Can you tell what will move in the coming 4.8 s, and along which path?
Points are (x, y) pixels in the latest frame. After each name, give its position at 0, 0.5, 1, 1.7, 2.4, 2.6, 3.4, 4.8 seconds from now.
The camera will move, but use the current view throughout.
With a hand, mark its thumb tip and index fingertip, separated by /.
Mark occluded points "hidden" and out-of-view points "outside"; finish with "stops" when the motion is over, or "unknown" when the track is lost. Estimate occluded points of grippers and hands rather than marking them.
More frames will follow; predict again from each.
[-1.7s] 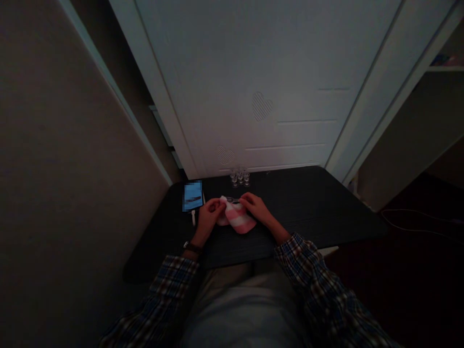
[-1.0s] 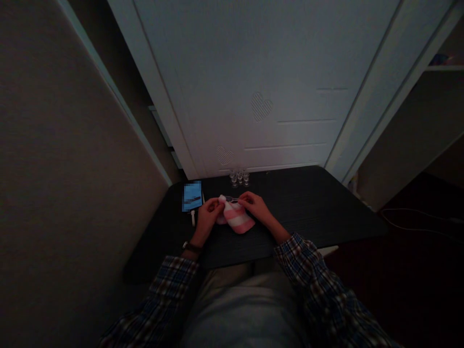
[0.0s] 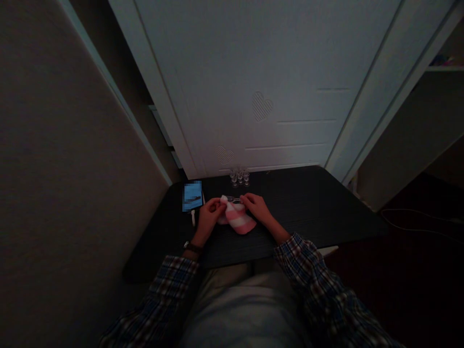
right hand: (242, 198)/(242, 204) (240, 200)/(241, 198) (239, 203)/(238, 193) (238, 204)/(238, 193) (240, 201)/(240, 203) (238, 204)/(238, 197) (238, 205)/(239, 193) (238, 203)/(239, 197)

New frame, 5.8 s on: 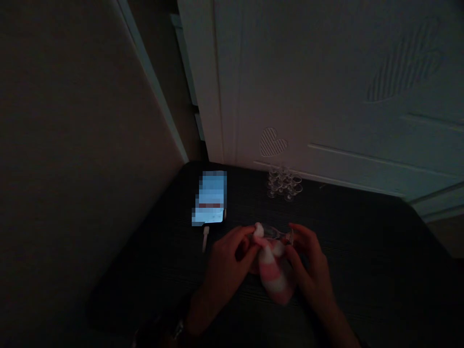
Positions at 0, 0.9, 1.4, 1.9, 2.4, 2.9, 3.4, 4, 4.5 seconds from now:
pink and white striped cloth: (271, 267) (268, 259) (271, 263) (271, 266) (271, 264) (272, 266) (276, 269) (268, 262) (267, 258)
right hand: (289, 247)/(291, 228) (290, 251)/(290, 233) (290, 250)/(291, 231) (292, 249)/(291, 235) (288, 249)/(290, 226) (289, 249)/(289, 231) (291, 243)/(288, 238) (282, 247)/(282, 247) (282, 248)/(284, 240)

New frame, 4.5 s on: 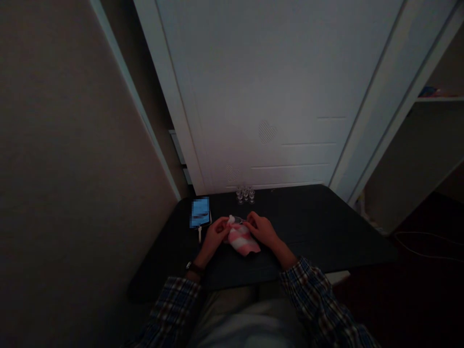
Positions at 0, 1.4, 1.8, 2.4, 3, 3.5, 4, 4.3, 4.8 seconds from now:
pink and white striped cloth: (241, 237) (238, 238) (238, 242) (238, 242) (239, 243) (236, 241) (237, 244) stops
right hand: (245, 224)/(247, 222) (244, 226)/(243, 225) (245, 226)/(244, 223) (244, 227)/(243, 222) (243, 226)/(244, 218) (244, 221)/(241, 220) (247, 220)/(243, 218) (246, 223)/(243, 215) (244, 221)/(240, 213)

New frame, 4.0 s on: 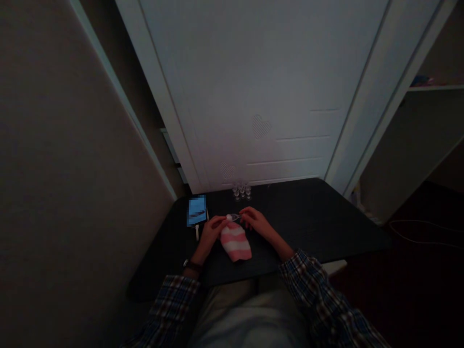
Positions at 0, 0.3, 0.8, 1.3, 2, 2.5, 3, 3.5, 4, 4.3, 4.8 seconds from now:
pink and white striped cloth: (234, 240) (235, 240) (235, 242) (236, 242) (236, 243) (238, 241) (241, 242) stops

